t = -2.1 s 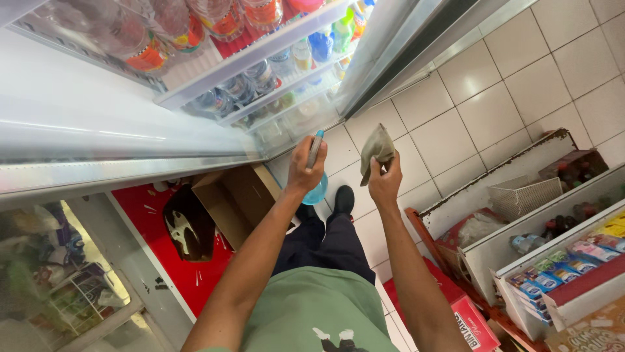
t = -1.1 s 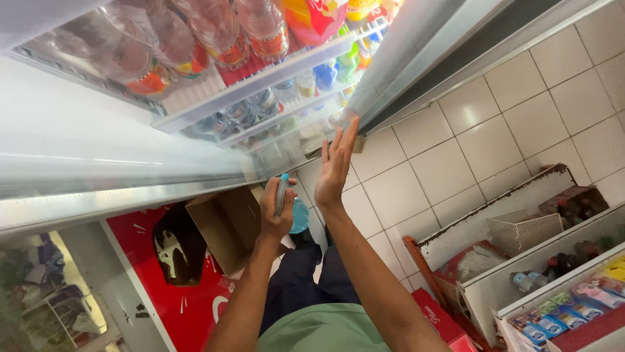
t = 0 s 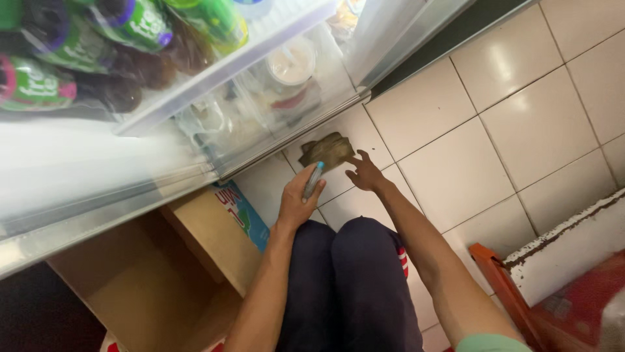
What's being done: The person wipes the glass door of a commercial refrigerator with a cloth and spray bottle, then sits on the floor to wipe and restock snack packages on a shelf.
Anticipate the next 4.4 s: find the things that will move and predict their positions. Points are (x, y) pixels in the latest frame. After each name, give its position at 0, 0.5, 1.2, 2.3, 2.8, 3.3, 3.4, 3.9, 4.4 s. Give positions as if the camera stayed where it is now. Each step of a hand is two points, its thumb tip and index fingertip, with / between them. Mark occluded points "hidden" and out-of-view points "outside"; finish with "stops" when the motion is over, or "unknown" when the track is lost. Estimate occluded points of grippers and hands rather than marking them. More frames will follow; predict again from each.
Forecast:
blue spray bottle: (312, 184) (326, 178) outside hidden outside outside outside outside outside
olive-brown cloth: (327, 151) (359, 170) hidden hidden hidden hidden hidden hidden hidden
left hand: (324, 182)/(317, 165) (339, 178)/(335, 157) unknown
right hand: (349, 173)/(346, 158) (354, 163)/(363, 160) (583, 101)/(592, 57) unknown

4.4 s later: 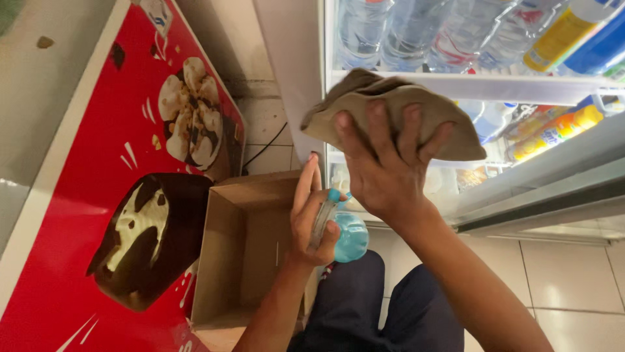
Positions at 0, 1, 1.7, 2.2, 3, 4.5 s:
blue spray bottle: (344, 235) (518, 278) hidden hidden hidden hidden
olive-brown cloth: (393, 117) (546, 256) hidden hidden hidden hidden
left hand: (332, 224)/(340, 196) (545, 267)/(532, 248) unknown
right hand: (359, 148)/(348, 123) (558, 268)/(551, 251) unknown

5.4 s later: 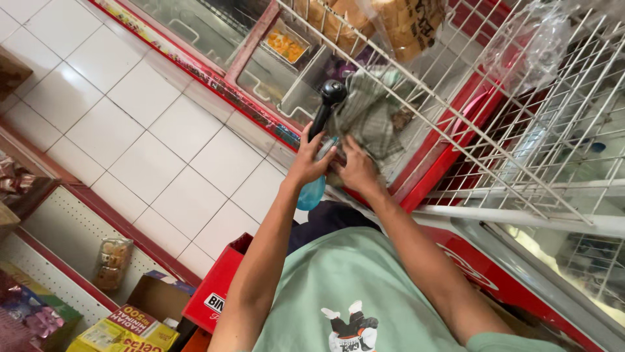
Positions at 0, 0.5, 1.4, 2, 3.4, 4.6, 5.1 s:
blue spray bottle: (311, 188) (313, 198) (206, 252) (234, 342) (239, 320) (149, 202) (67, 149)
olive-brown cloth: (337, 174) (337, 192) (239, 232) (255, 283) (256, 299) (159, 181) (75, 127)
green checkered rag: (373, 110) (359, 132) (178, 231) (230, 299) (236, 284) (150, 167) (68, 113)
black barcode scanner: (326, 106) (314, 128) (172, 203) (210, 285) (228, 301) (138, 183) (52, 127)
red Bintang crate: (223, 286) (223, 286) (223, 286) (223, 286) (235, 288) (152, 182) (76, 133)
left hand: (334, 150)/(325, 132) (324, 158)/(321, 149) (211, 239)/(189, 230) (219, 342)/(210, 342) (253, 320)/(229, 330) (166, 220)/(140, 218) (85, 165)/(58, 165)
right hand: (330, 160)/(342, 139) (334, 175)/(336, 163) (169, 235)/(183, 222) (216, 297)/(223, 286) (244, 295)/(250, 274) (175, 196)/(162, 173) (88, 143)/(79, 120)

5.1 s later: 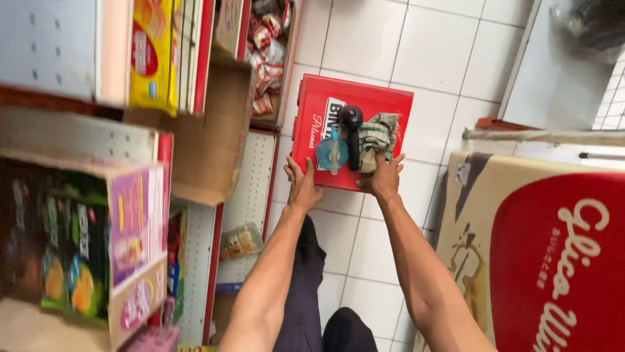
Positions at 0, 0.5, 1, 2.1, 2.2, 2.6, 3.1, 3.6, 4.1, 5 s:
blue spray bottle: (332, 154) (340, 47) outside outside outside outside outside outside outside outside
olive-brown cloth: (368, 159) (383, 51) (382, 2) outside outside outside outside outside outside outside
green checkered rag: (379, 134) (397, 4) outside outside outside outside stops
black barcode scanner: (353, 132) (366, 8) outside outside outside outside stops
red Bintang crate: (351, 134) (358, 33) (362, 9) stops
left hand: (326, 189)/(308, 158) (346, 93)/(315, 52) outside outside outside outside outside outside outside outside
right hand: (357, 186)/(376, 151) (371, 81)/(391, 42) (360, 23)/outside outside outside outside outside outside outside outside

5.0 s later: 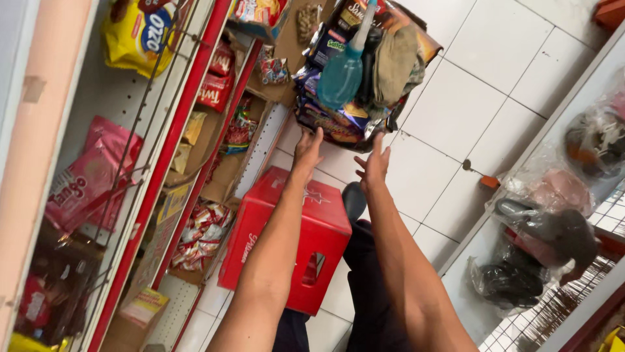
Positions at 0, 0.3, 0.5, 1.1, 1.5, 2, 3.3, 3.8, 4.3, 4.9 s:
blue spray bottle: (342, 75) (342, 75) (342, 75) (342, 75) (342, 75) (342, 75) (348, 66) (334, 90) (340, 173) (350, 164)
red Bintang crate: (286, 242) (286, 248) (285, 252) (296, 271) (330, 211) stops
left hand: (319, 132)/(308, 125) (279, 209)/(262, 192) (267, 254)/(246, 224) (293, 260)/(276, 237) (363, 228)/(396, 204) (395, 194)/(420, 174) (358, 92)/(333, 49) (347, 113)/(324, 68) (336, 185)/(335, 159) (347, 170)/(347, 150)
right hand: (378, 140)/(387, 148) (301, 220)/(311, 203) (297, 239)/(311, 217) (326, 256)/(333, 234) (392, 257)/(386, 224) (424, 239)/(420, 199) (387, 84)/(393, 74) (373, 111)/(389, 96) (352, 161)/(361, 163) (354, 163)/(364, 162)

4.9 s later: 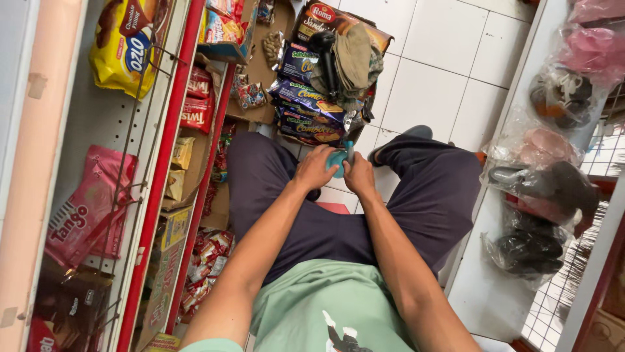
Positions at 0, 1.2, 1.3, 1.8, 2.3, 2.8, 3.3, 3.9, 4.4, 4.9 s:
olive-brown cloth: (356, 57) (356, 57) (356, 57) (378, 57) (288, 110) (273, 110) (273, 110) (273, 110) (273, 110) hidden
green checkered rag: (350, 91) (350, 91) (350, 91) (350, 91) (350, 91) (356, 69) (359, 93) (333, 117) (328, 136) (318, 158)
purple biscuit package: (308, 101) (300, 115) (302, 111) (297, 106) (263, 128) (305, 119) (306, 111) (309, 170) (300, 138) (289, 133)
left hand: (337, 167)/(333, 149) (302, 128)/(298, 122) (303, 124)/(298, 116) (294, 113)/(291, 105) (257, 137)/(258, 130) (300, 125)/(300, 122) (303, 121)/(300, 111) (309, 153)/(310, 130) (286, 153)/(285, 127) (270, 140)/(302, 131)
right hand: (343, 160)/(351, 157) (340, 131)/(347, 122) (351, 103)/(369, 91) (386, 70)/(388, 71) (302, 130)/(301, 119) (345, 92)/(371, 65) (374, 106)/(382, 106) (313, 151)/(313, 120) (322, 152)/(329, 124) (311, 187)/(311, 157)

